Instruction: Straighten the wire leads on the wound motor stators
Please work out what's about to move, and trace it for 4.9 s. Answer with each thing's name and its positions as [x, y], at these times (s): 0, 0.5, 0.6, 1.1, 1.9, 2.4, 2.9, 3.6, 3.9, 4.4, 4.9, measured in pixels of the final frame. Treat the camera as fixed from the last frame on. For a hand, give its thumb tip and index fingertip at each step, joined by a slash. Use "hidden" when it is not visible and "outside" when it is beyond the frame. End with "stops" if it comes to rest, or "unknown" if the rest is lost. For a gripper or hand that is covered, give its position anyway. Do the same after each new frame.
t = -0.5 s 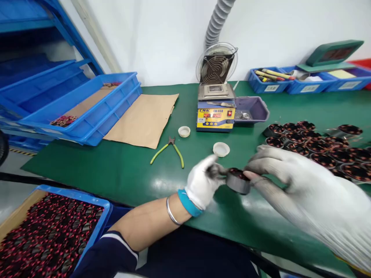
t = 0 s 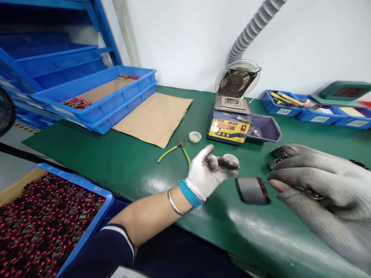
copper-wound motor stator: [255, 197] [259, 197] [260, 190] [261, 191] [253, 187] [244, 181] [237, 176] [254, 223] [252, 207] [257, 209] [236, 178]
left hand: [215, 145]/[216, 163] [237, 154]/[252, 176] [257, 172]/[267, 187] [256, 180]/[261, 185] [261, 191]/[249, 178] unknown

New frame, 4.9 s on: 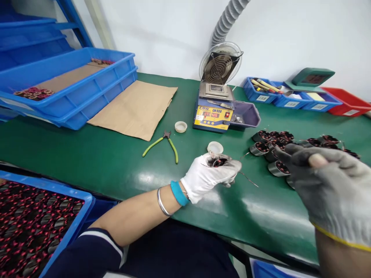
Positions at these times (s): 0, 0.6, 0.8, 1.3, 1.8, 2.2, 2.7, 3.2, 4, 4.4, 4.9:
copper-wound motor stator: [219, 164] [232, 194] [233, 201] [238, 176] [233, 175] [230, 175] [240, 179] [229, 161] [250, 175] [233, 152] [244, 146]
left hand: [245, 167]/[231, 166] [216, 139]/[225, 171] [247, 170]/[241, 185] [227, 155]/[237, 165] [234, 155]/[240, 176] [222, 155]/[232, 173] [253, 186]/[244, 168] [246, 169]/[233, 160] [231, 158]/[236, 161] [259, 225]/[244, 193] [264, 231]/[245, 201]

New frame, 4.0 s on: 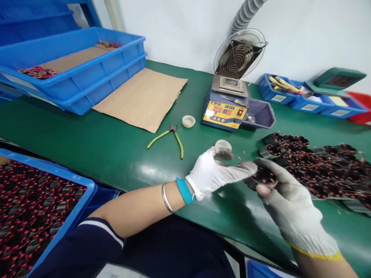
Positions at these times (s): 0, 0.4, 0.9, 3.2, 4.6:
copper-wound motor stator: [261, 178] [242, 152] [256, 147] [299, 105] hidden
left hand: [243, 158]/[248, 162] [266, 230]/[250, 195] [271, 237]/[251, 203] [253, 227]/[240, 203] [238, 208]/[236, 192]
right hand: [250, 179]/[252, 160] [232, 153]/[239, 146] [250, 139]/[251, 139] [307, 108]/[309, 93] outside

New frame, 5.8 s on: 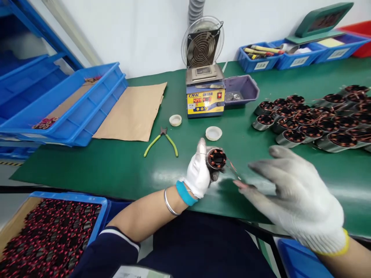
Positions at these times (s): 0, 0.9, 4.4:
copper-wound motor stator: [216, 160] [223, 167] [220, 164]
left hand: [199, 141]/[223, 153] [214, 143]/[230, 163] [216, 149]/[235, 160]
right hand: [240, 181]/[243, 170] [248, 167]/[250, 161] [257, 155]/[255, 148]

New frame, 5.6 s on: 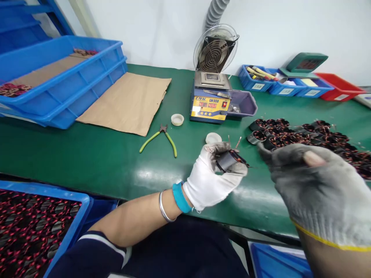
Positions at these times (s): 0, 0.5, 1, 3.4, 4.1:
copper-wound motor stator: hidden [236, 165] [232, 142] hidden outside

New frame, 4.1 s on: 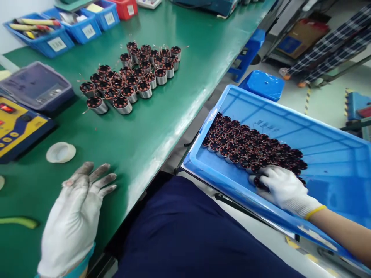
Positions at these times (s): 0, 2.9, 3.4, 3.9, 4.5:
copper-wound motor stator: hidden hidden hidden [82, 200] [76, 194]

